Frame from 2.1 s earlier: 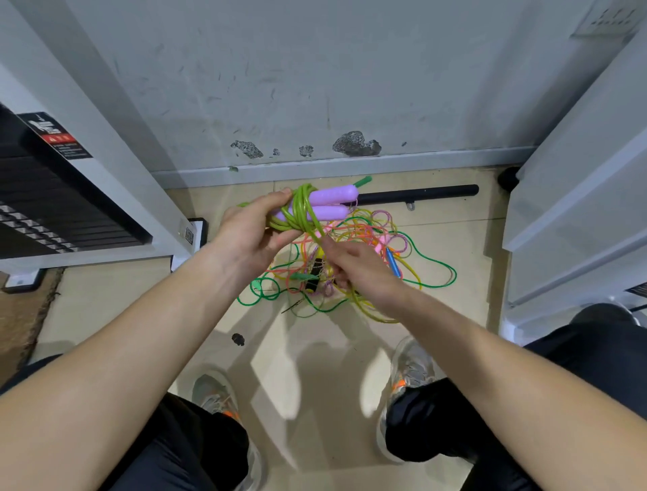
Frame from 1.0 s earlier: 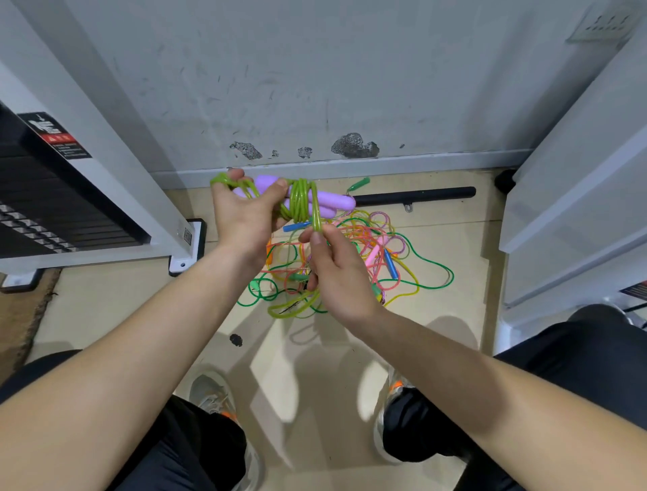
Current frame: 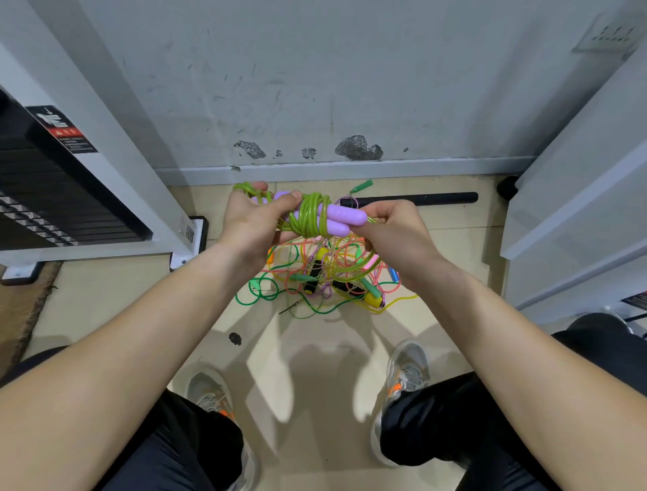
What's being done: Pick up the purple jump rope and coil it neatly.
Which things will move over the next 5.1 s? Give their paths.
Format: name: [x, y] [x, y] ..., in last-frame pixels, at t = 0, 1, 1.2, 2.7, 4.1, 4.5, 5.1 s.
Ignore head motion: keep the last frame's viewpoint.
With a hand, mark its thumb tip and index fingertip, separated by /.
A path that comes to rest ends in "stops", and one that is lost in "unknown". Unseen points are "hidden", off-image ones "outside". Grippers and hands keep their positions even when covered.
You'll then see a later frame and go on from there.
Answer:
purple-handled jump rope with lime cord: [311, 215] [314, 211] [312, 207] [319, 277] [309, 284] [309, 267] [335, 258]
left hand: [298, 193]/[269, 188] [297, 193]/[259, 202] [298, 190]/[258, 203] [338, 262]/[295, 223] [322, 279]/[316, 234] [311, 263]/[303, 214] [342, 264]/[317, 220]
right hand: [345, 220]/[349, 221] [335, 211]/[342, 216] [331, 205]/[339, 206] [330, 279]/[351, 276] [346, 259]/[312, 282] [301, 253]/[321, 265] [336, 219]/[321, 222]

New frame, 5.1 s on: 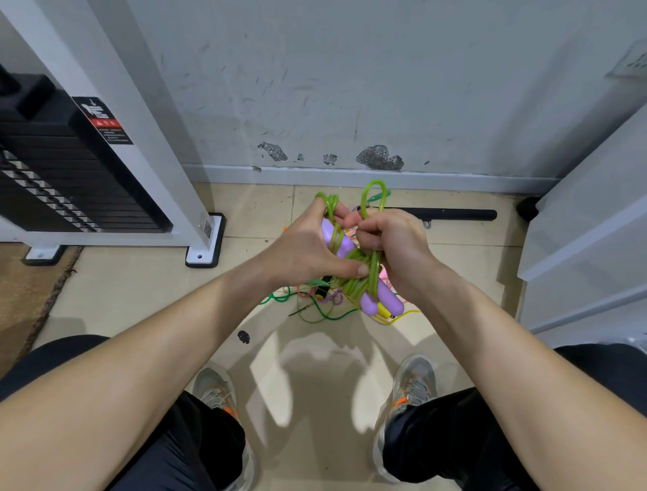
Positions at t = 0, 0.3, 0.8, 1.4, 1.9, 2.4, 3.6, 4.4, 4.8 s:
purple-handled jump rope with lime cord: [359, 265] [377, 271] [373, 277] [367, 285] [358, 265] [358, 266] [355, 271] [347, 265] [350, 268]
left hand: [366, 272]/[344, 227] [379, 259]/[350, 237] [358, 239]/[358, 243] [324, 215]/[355, 237] [331, 214]/[351, 228] [332, 216]/[354, 229] [325, 233]/[336, 228] [333, 230]/[331, 223] [334, 236]/[332, 229]
right hand: [363, 227]/[347, 229] [376, 203]/[383, 225] [370, 227]/[387, 234] [362, 247]/[374, 260] [364, 213]/[369, 238] [358, 218]/[352, 227] [359, 226]/[354, 232] [356, 220]/[349, 219] [353, 226]/[345, 226]

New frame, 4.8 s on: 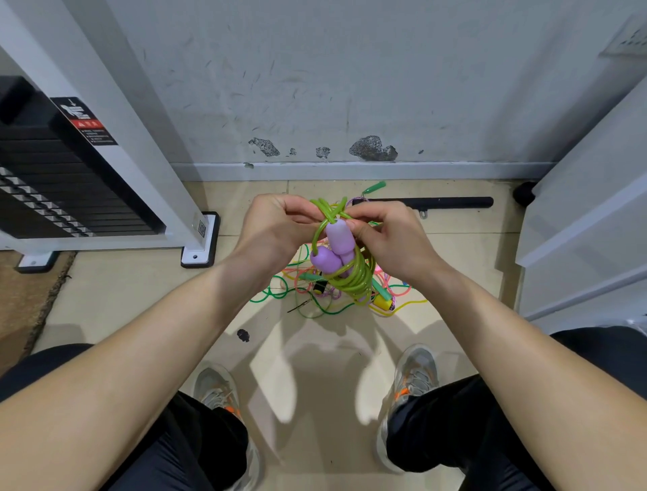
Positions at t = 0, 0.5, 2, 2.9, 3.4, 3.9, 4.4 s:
purple-handled jump rope with lime cord: [344, 262] [339, 264] [321, 280] [346, 271] [349, 278] [354, 280] [363, 268]
left hand: [326, 231]/[323, 223] [323, 221]/[334, 206] [325, 228]/[313, 235] [364, 300]/[355, 239] [342, 247]/[359, 226] [334, 250]/[359, 248] [336, 278]/[357, 269]
right hand: [345, 219]/[337, 220] [343, 226]/[339, 236] [320, 236]/[324, 244] [349, 228]/[354, 248] [358, 226]/[356, 236] [368, 215]/[367, 232] [383, 211]/[380, 226]

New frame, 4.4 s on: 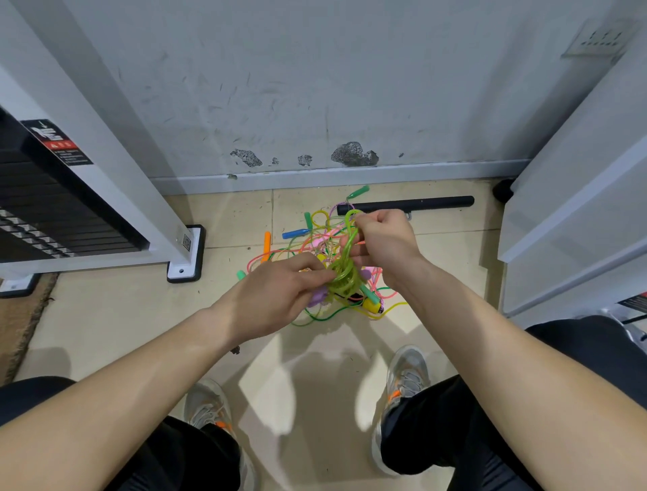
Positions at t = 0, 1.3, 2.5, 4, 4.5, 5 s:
purple-handled jump rope with lime cord: [342, 273] [320, 266] outside hidden hidden hidden
left hand: [314, 286]/[336, 275] [307, 242]/[305, 234] outside unknown
right hand: [358, 216]/[356, 232] [330, 201]/[327, 208] outside unknown

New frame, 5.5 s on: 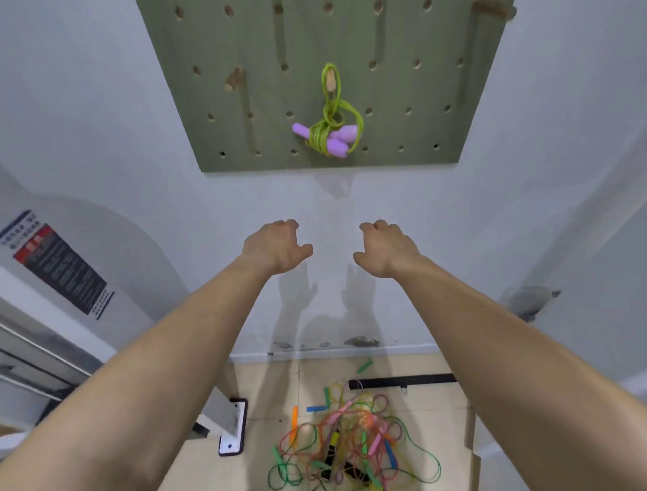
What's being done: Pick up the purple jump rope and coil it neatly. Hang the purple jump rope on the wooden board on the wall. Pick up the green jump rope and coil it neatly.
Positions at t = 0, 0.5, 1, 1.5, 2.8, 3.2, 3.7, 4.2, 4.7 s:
green jump rope: [311, 470] [311, 470] [311, 470] [311, 470] outside [301, 482] [299, 490] [322, 486] outside
left hand: [308, 243]/[293, 223] [315, 362]/[306, 347] [323, 452]/[312, 433] outside outside outside [291, 481]/outside outside/[287, 484] outside
right hand: [361, 251]/[367, 232] [344, 362]/[349, 346] [352, 452]/[358, 429] outside/[344, 490] outside/[310, 487] outside [345, 482]/[345, 490] [331, 490]/outside [331, 489]/[336, 470]

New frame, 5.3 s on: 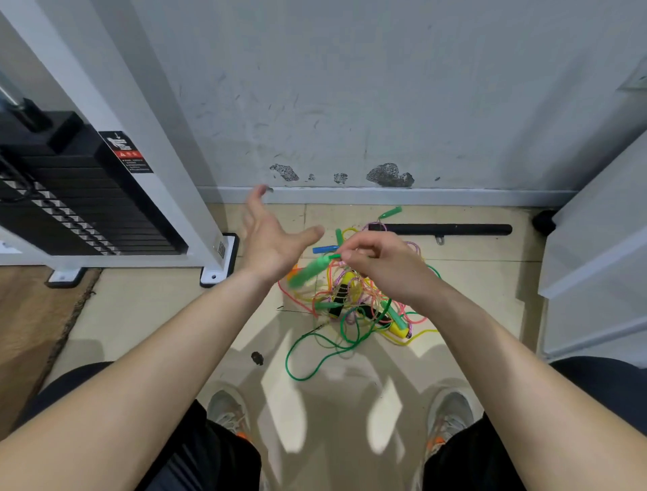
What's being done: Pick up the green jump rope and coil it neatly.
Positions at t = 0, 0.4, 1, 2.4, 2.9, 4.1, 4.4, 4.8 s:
green jump rope: [334, 294] [338, 296] [354, 289] [336, 207] [373, 251] [337, 231] [355, 211] [384, 236]
left hand: [318, 219]/[274, 191] [363, 232]/[332, 262] [351, 280]/[334, 277] [314, 122]/[314, 139] [375, 272]/[376, 250] [300, 186]/[310, 204] [330, 228]/[322, 240] [384, 246]/[396, 246]
right hand: [344, 252]/[338, 259] [342, 256]/[362, 258] [374, 225]/[372, 245] [404, 290]/[404, 302] [369, 237]/[362, 234] [386, 238]/[378, 254] [404, 154]/[399, 183] [404, 58]/[397, 93]

